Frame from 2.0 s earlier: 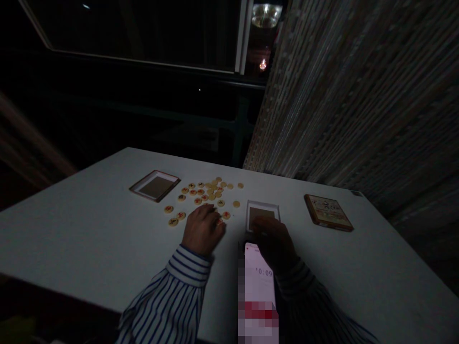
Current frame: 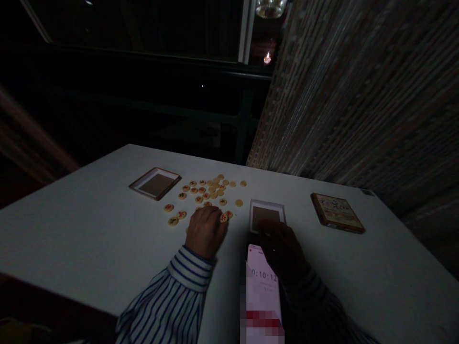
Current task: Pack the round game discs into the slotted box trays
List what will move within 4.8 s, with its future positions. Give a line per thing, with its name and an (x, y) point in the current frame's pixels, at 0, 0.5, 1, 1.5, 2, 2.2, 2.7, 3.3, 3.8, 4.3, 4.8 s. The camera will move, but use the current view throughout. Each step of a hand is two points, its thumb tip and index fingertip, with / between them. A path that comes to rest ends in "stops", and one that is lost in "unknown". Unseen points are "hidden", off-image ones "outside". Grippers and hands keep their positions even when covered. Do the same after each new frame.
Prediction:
round wooden game disc with red character: (223, 218) (228, 216) (237, 221) (255, 212) (257, 200) (259, 204) (264, 210) (274, 217) stops
left hand: (225, 220)/(224, 214) (229, 221)/(228, 213) (238, 225)/(237, 216) (256, 218)/(257, 208) (259, 204)/(258, 194) (260, 209)/(259, 200) (266, 215)/(265, 207) (278, 222)/(282, 220) (272, 220)/(275, 215) (267, 219)/(269, 214) (265, 218)/(266, 216)
right hand: (263, 234)/(257, 226) (264, 234)/(259, 226) (268, 232)/(263, 225) (273, 228)/(266, 223) (279, 225)/(274, 220) (281, 224)/(276, 218) (286, 212)/(281, 207) (280, 220)/(276, 215) (281, 222)/(275, 214) (277, 223)/(269, 213) (276, 224)/(271, 221)

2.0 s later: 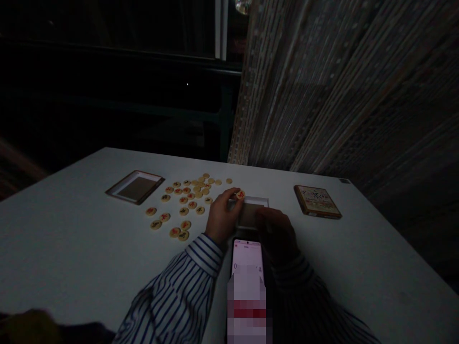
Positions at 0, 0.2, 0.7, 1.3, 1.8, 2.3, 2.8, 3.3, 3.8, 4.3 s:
round wooden game disc with red character: (240, 195) (243, 199) (248, 204) (257, 210) (257, 211) (256, 212) (257, 213) (269, 212) (268, 221) (267, 223)
left hand: (242, 199)/(241, 190) (244, 204)/(242, 195) (250, 209)/(248, 201) (260, 214)/(264, 212) (255, 214)/(258, 208) (251, 213)/(253, 208) (249, 212)/(251, 211) (238, 211)/(240, 205) stops
right hand: (261, 217)/(256, 213) (263, 217)/(258, 211) (268, 204)/(263, 200) (262, 213)/(259, 208) (263, 215)/(257, 207) (259, 216)/(251, 207) (259, 217)/(254, 214) (270, 217)/(268, 209) (268, 223)/(267, 219) (267, 226)/(266, 222)

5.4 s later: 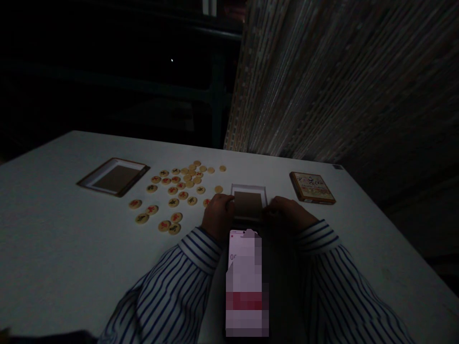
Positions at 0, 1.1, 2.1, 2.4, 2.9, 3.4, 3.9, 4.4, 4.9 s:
left hand: (231, 202)/(235, 198) (231, 203)/(235, 198) (231, 202)/(234, 197) (231, 202)/(234, 196) (229, 195)/(231, 188) (209, 176)/(208, 175) (154, 180)/(156, 180) (150, 192)/(154, 187) (157, 208)/(160, 196)
right hand: (268, 218)/(262, 215) (268, 218)/(262, 214) (268, 215)/(262, 207) (274, 201)/(270, 197) (275, 196)/(272, 193) (281, 193)/(278, 190) (274, 195)/(272, 192) (248, 200)/(245, 194) (206, 201)/(204, 198)

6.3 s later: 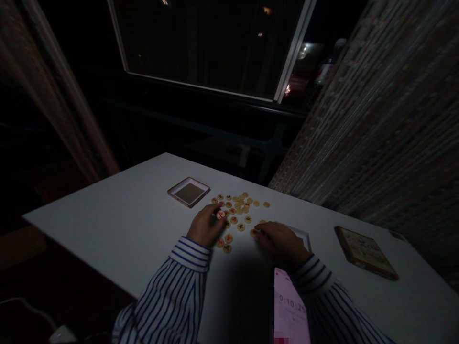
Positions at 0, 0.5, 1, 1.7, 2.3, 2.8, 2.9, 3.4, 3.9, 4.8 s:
round wooden game disc with red character: (220, 215) (226, 216) (232, 218) (248, 218) (271, 213) (274, 222) (276, 224) (282, 232) (288, 232) (290, 233)
left hand: (224, 217)/(222, 205) (230, 218)/(226, 208) (236, 222)/(233, 213) (254, 222)/(249, 212) (279, 217)/(271, 207) (281, 225)/(275, 218) (282, 226)/(276, 220) (286, 229)/(283, 225) (290, 232)/(286, 225) (291, 233)/(287, 229)
right hand: (259, 233)/(254, 230) (268, 231)/(263, 225) (280, 228)/(273, 222) (303, 233)/(292, 225) (306, 235)/(293, 224) (301, 235)/(290, 225) (299, 236)/(289, 227) (296, 235)/(286, 229) (295, 234)/(287, 229) (294, 238)/(288, 232)

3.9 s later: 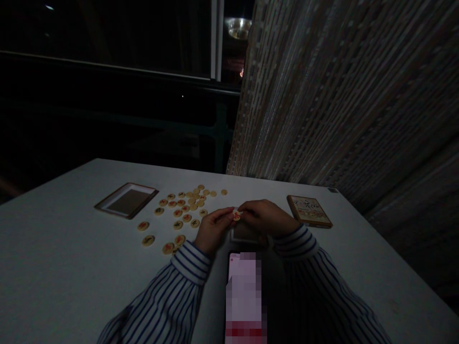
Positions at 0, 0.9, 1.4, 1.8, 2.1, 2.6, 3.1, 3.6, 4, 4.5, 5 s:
round wooden game disc with red character: (236, 216) (238, 216) (239, 217) (240, 218) (244, 219) (252, 221) (252, 225) (251, 229) (249, 232) stops
left hand: (237, 215)/(235, 209) (237, 216)/(237, 213) (238, 217)/(238, 214) (239, 218)/(238, 215) (236, 216)/(237, 217) (230, 227)/(229, 219) stops
right hand: (242, 216)/(237, 213) (241, 221)/(237, 215) (240, 221)/(237, 216) (241, 222)/(238, 217) (245, 224)/(244, 219) (253, 223)/(253, 221) (253, 227)/(254, 226) (252, 231)/(253, 231) (250, 234)/(252, 235) (261, 229)/(255, 228) (260, 235)/(256, 233)

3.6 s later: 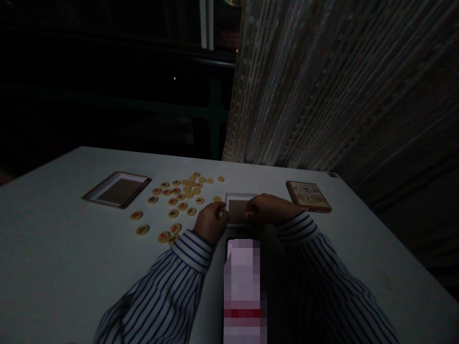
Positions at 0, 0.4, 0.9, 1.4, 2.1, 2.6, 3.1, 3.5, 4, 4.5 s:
right hand: (250, 217)/(251, 217) (248, 220)/(250, 220) (260, 215)/(253, 214) (258, 220)/(254, 219) (261, 220)/(258, 223) (260, 222)/(259, 222) (259, 218)/(256, 219) (250, 222)/(248, 221) (252, 222)/(249, 225) (253, 222)/(250, 225)

